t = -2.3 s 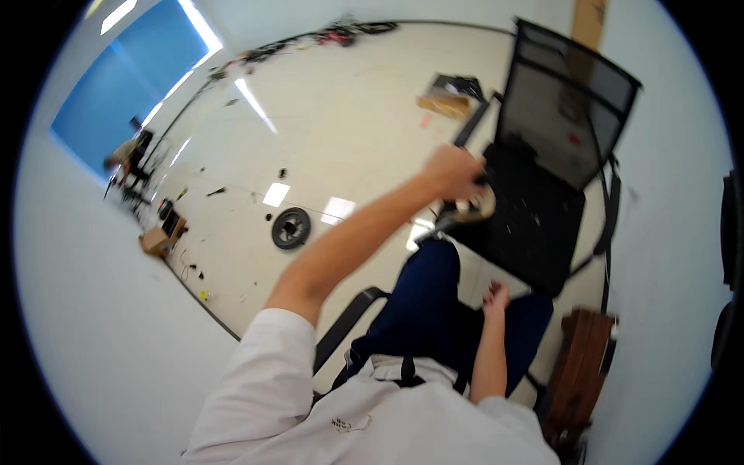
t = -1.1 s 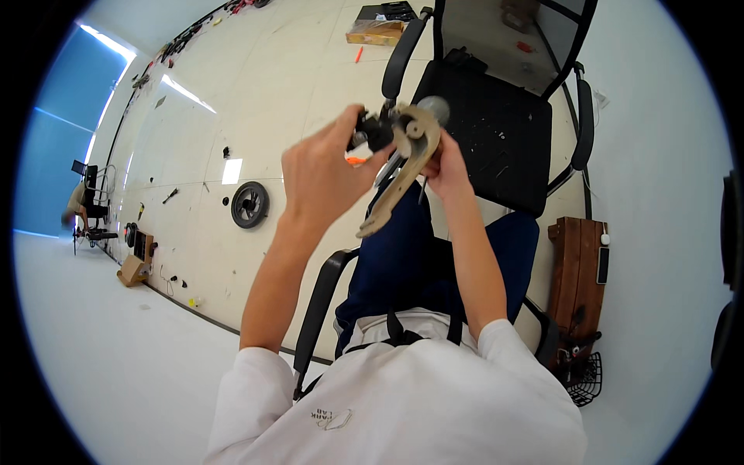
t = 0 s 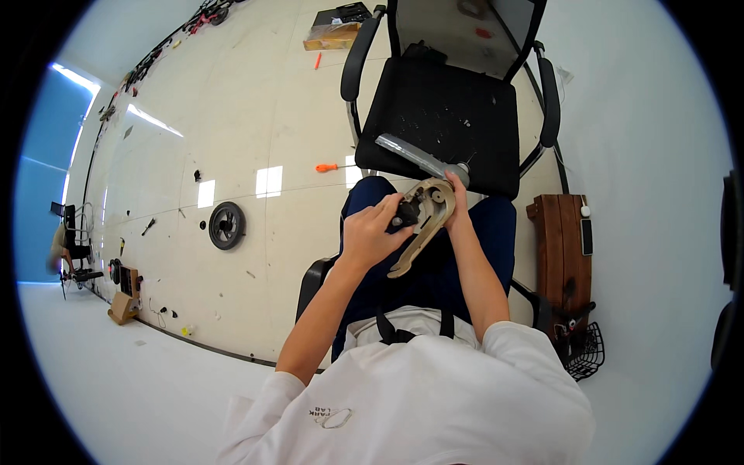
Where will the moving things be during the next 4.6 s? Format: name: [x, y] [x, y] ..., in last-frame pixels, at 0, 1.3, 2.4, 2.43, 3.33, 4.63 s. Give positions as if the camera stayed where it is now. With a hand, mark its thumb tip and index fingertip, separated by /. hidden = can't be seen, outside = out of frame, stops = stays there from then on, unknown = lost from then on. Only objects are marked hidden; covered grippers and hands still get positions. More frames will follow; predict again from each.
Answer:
beige bicycle fork with grey frame tube and black brake caliper: [435, 192] [403, 168] stops
left hand: [409, 222]/[400, 194] [374, 201]/[354, 188] [373, 203]/[372, 202] [372, 204]/[372, 202] [372, 213]/[367, 196] [380, 203]/[381, 199]
right hand: [448, 169]/[430, 178] [399, 158]/[390, 164] [431, 183]/[426, 196] [424, 174]/[418, 186] [397, 175]/[405, 181] [402, 173]/[407, 167]

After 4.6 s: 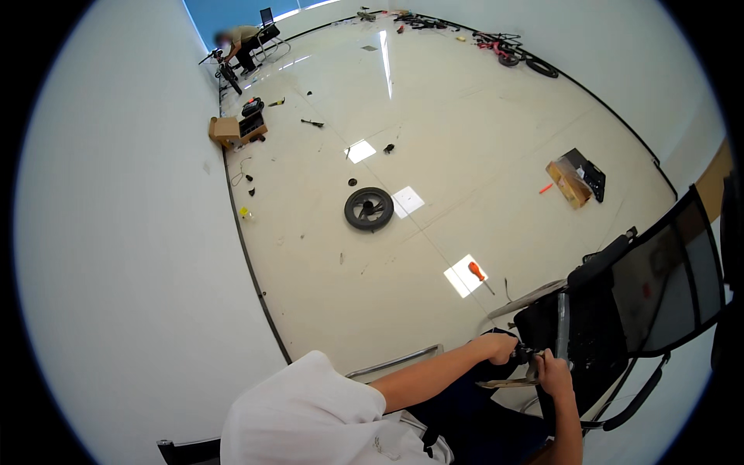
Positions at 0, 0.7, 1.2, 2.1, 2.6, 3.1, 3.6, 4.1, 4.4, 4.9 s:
beige bicycle fork with grey frame tube and black brake caliper: [542, 358] [542, 358] [544, 359] [550, 361] [548, 361] [550, 366] [551, 368] [551, 368] [549, 365] [540, 375]
left hand: [504, 356]/[505, 352] [491, 347]/[496, 340] [493, 349]/[499, 342] [501, 359]/[506, 352] [504, 364]/[513, 352] [506, 374]/[512, 363] [503, 374]/[513, 363] [501, 372]/[512, 363] [500, 367]/[513, 357] [503, 372]/[510, 367]
right hand: [538, 358]/[544, 357] [529, 350]/[535, 356] [547, 352]/[537, 367] [545, 357]/[541, 370] [545, 363]/[542, 372] [545, 368]/[543, 378] [544, 370]/[544, 383] [542, 370]/[539, 383] [537, 373]/[540, 377] [547, 385]/[556, 383]

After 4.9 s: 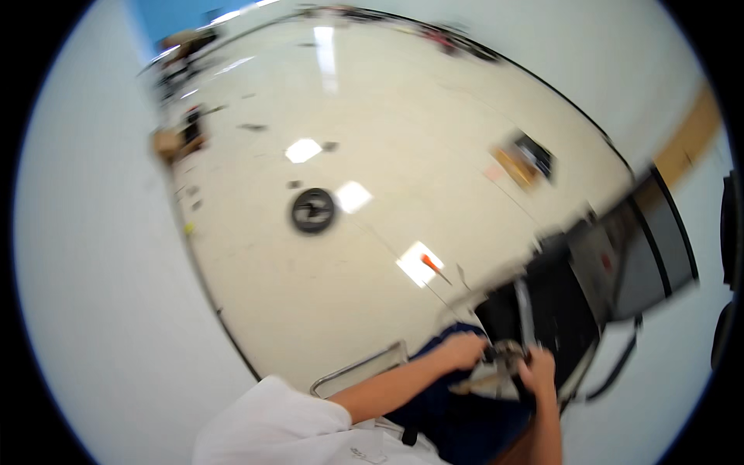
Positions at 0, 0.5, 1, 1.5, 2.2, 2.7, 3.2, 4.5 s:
metal hex key: hidden hidden [511, 333] [513, 330] [515, 325] [500, 360] [486, 354] [486, 364]
left hand: [471, 355]/[477, 349] [469, 347]/[475, 340] [460, 341]/[475, 328] [462, 343]/[470, 333] [457, 341]/[470, 326] stops
right hand: [519, 359]/[528, 355] [552, 330]/[545, 332] [517, 296]/[518, 305] [476, 362]/[479, 355] [530, 306]/[529, 302] [481, 387]/[483, 381] [501, 417]/[512, 402] unknown

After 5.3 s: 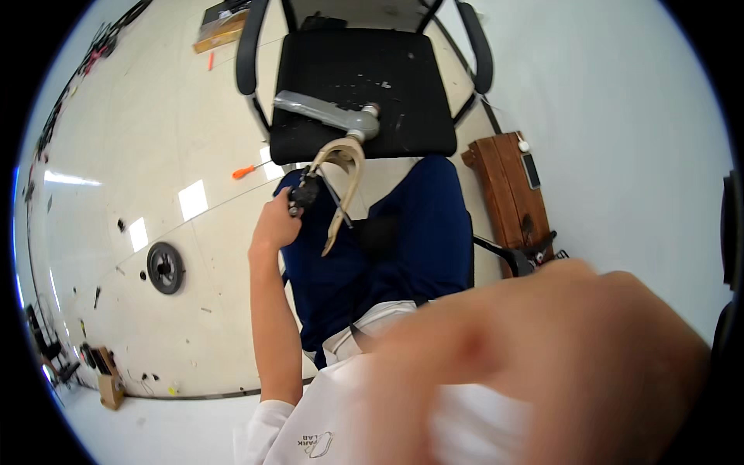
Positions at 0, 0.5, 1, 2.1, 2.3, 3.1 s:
metal hex key: [336, 200] [329, 202] [327, 203] hidden hidden [327, 161]
left hand: [288, 219]/[280, 200] [294, 216]/[285, 197] [292, 216]/[285, 199] [317, 202]/[314, 194] [318, 199]/[314, 194] [298, 219]/[294, 201]

